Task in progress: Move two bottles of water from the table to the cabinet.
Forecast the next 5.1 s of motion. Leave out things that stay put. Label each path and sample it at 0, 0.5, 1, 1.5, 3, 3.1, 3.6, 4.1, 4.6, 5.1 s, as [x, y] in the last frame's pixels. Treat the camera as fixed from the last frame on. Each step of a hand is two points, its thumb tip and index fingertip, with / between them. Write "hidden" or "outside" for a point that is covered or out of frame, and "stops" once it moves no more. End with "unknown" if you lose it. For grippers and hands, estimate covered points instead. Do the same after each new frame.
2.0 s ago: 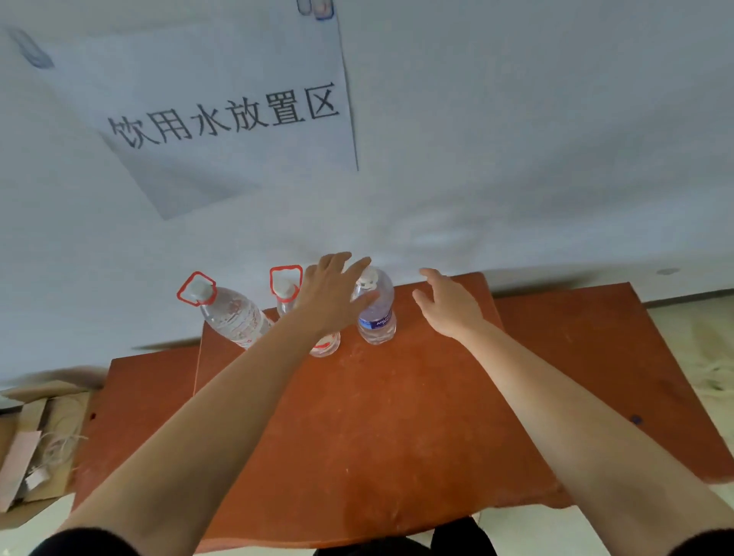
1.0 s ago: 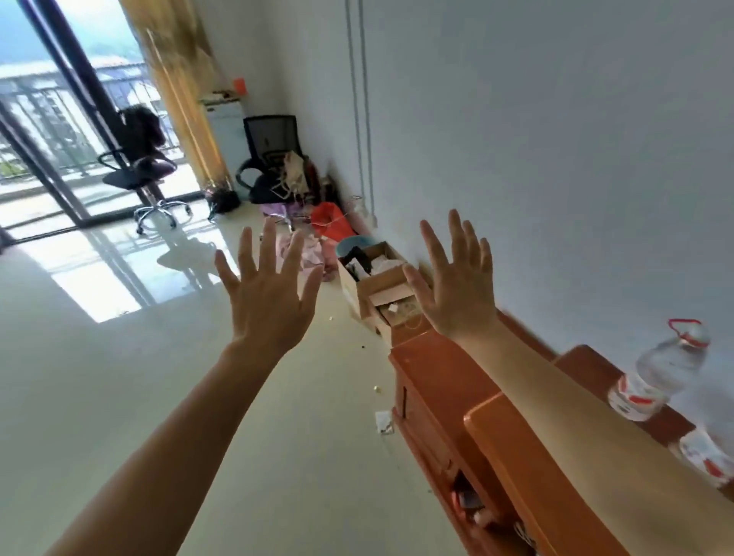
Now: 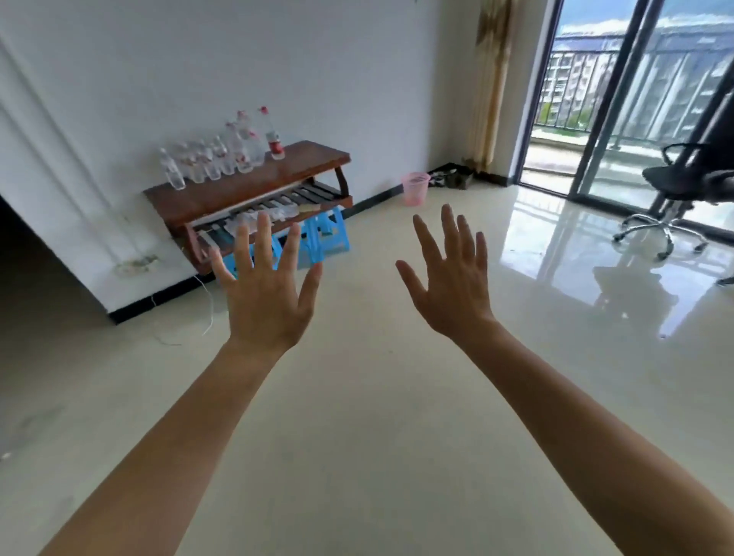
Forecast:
small water bottle with white cap and red-white label: [172, 171] [172, 171] [172, 171] [172, 171] [172, 171] [167, 169] [169, 177] [176, 188] [132, 202] [144, 248]
small water bottle with white cap and red-white label: [211, 163] [211, 163] [211, 163] [211, 163] [211, 163] [209, 162] [209, 167] [207, 168] [142, 178] [87, 223]
left hand: [315, 263]/[291, 228] [222, 193]/[200, 178] [228, 161]/[215, 155] [196, 138]/[179, 133] [178, 160]/[157, 164] [178, 164]/[157, 166] [177, 171]/[163, 172] [185, 183]/[170, 183] [145, 202]/[125, 191] [161, 245]/[130, 231]
right hand: [402, 263]/[421, 220] [276, 189]/[282, 163] [270, 153]/[275, 133] [230, 129]/[233, 114] [199, 160]/[205, 147] [201, 163]/[208, 149] [201, 166]/[207, 153] [203, 169]/[203, 152] [151, 179]/[134, 162] [102, 229]/[80, 205]

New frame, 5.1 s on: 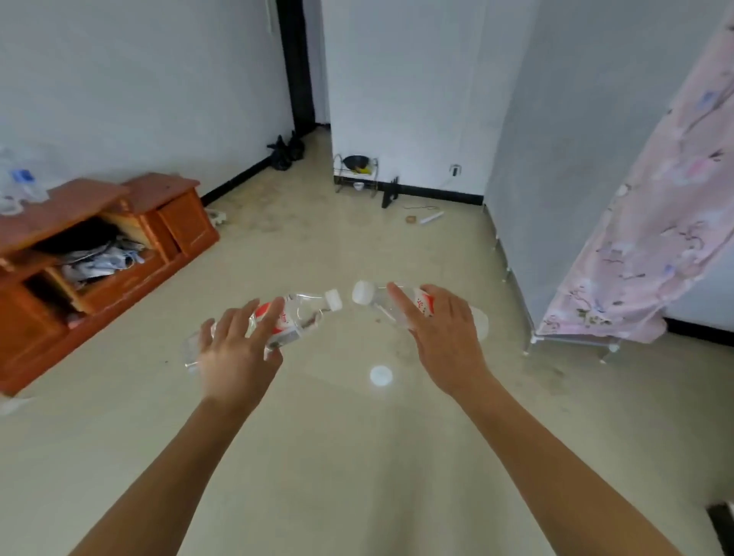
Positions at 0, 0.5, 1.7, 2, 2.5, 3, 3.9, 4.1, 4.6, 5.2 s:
small water bottle with white cap and red-white label: [270, 326] [109, 290] [8, 192] [11, 177] outside outside outside outside outside hidden
small water bottle with white cap and red-white label: [422, 310] [241, 250] [107, 174] [95, 169] [32, 169] outside [13, 233] [13, 235] [13, 235] hidden
left hand: [267, 351]/[272, 305] [117, 304]/[104, 264] [17, 192]/[5, 169] [19, 170]/[4, 150] outside outside outside outside outside outside
right hand: [423, 333]/[396, 282] [248, 257]/[199, 230] [95, 167]/[60, 146] [84, 162]/[53, 141] [20, 158]/outside outside outside outside outside outside

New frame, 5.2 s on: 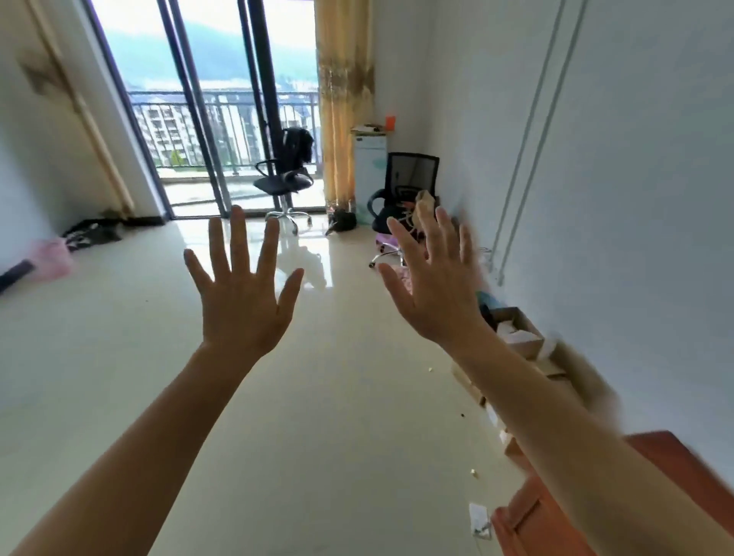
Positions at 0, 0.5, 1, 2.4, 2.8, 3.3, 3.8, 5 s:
left hand: [294, 273]/[267, 223] outside outside outside outside outside outside outside
right hand: [382, 263]/[394, 220] outside outside outside outside outside outside outside

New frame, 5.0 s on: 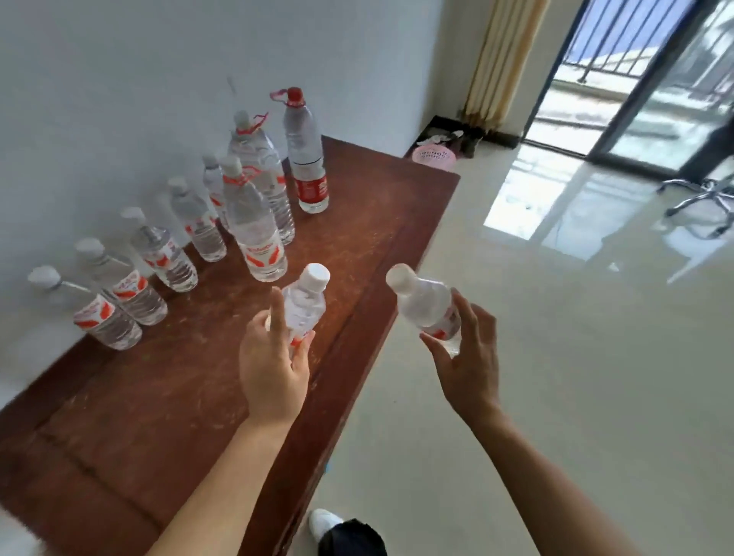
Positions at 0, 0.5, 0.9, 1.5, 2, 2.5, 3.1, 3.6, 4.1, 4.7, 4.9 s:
small water bottle with white cap and red-white label: [298, 312] outside outside hidden hidden hidden hidden hidden hidden hidden hidden
small water bottle with white cap and red-white label: [428, 307] outside hidden hidden hidden hidden hidden hidden hidden hidden hidden
left hand: [313, 332]/[270, 283] outside outside unknown
right hand: [423, 340]/[454, 290] outside unknown

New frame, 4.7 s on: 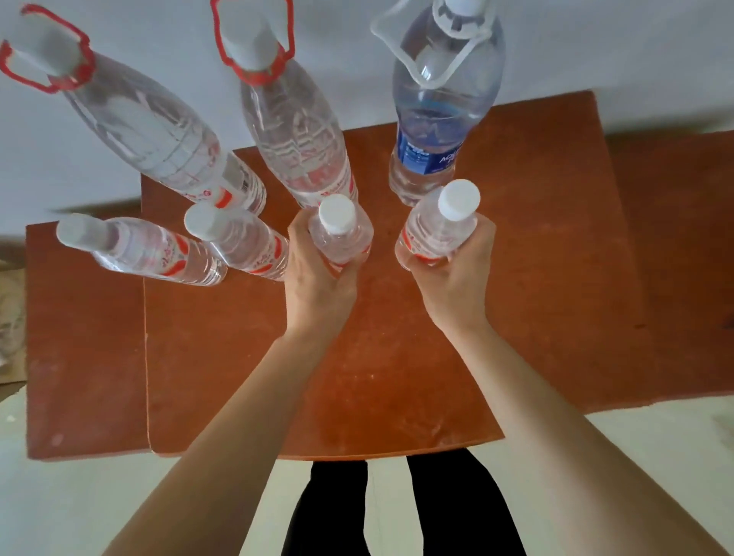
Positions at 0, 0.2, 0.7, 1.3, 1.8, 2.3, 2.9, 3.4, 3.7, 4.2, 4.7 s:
small water bottle with white cap and red-white label: [341, 233] [334, 220] [313, 246] [313, 246] [313, 246] hidden hidden hidden hidden hidden hidden
small water bottle with white cap and red-white label: [437, 227] [408, 213] [403, 258] [403, 258] [403, 258] hidden hidden hidden hidden hidden hidden
left hand: [362, 257]/[310, 212] [353, 247]/[301, 198] [348, 260]/[293, 215] unknown
right hand: [398, 249]/[457, 213] [387, 243]/[434, 204] [398, 250]/[447, 203] unknown

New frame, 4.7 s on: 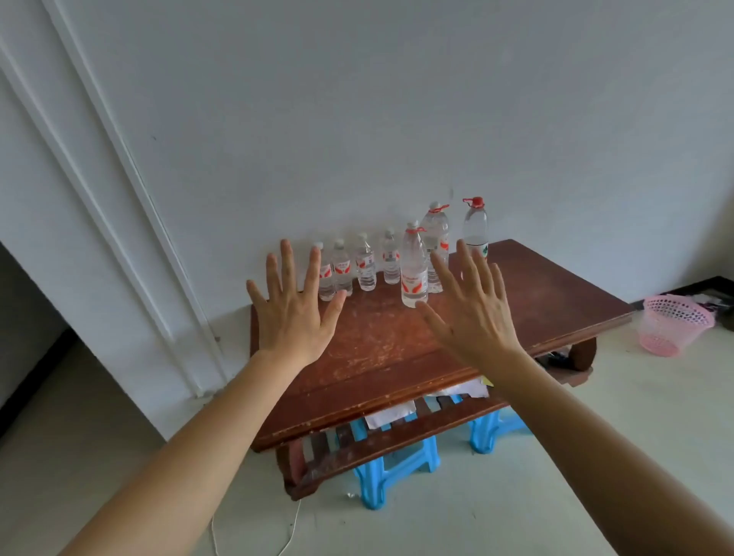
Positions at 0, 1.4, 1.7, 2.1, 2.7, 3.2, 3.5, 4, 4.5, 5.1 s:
small water bottle with white cap and red-white label: [325, 273] [324, 273] [323, 273] [329, 289] [332, 308] [330, 322] [345, 328] [549, 334] outside hidden
small water bottle with white cap and red-white label: [342, 268] [342, 270] [342, 275] [352, 292] [365, 311] [383, 332] [416, 349] outside hidden hidden
left hand: [341, 288]/[312, 247] [326, 245]/[321, 252] [323, 244]/[321, 253] [327, 262]/[328, 263] [335, 290]/[328, 280] [336, 314]/[319, 297] [347, 327]/[336, 307] [564, 359]/[604, 314] unknown
right hand: [420, 298]/[435, 249] [335, 266]/[346, 249] [339, 273]/[344, 256] [348, 290]/[353, 275] [347, 306]/[369, 296] [364, 326]/[386, 319] [397, 340]/[421, 333] [729, 491]/outside unknown

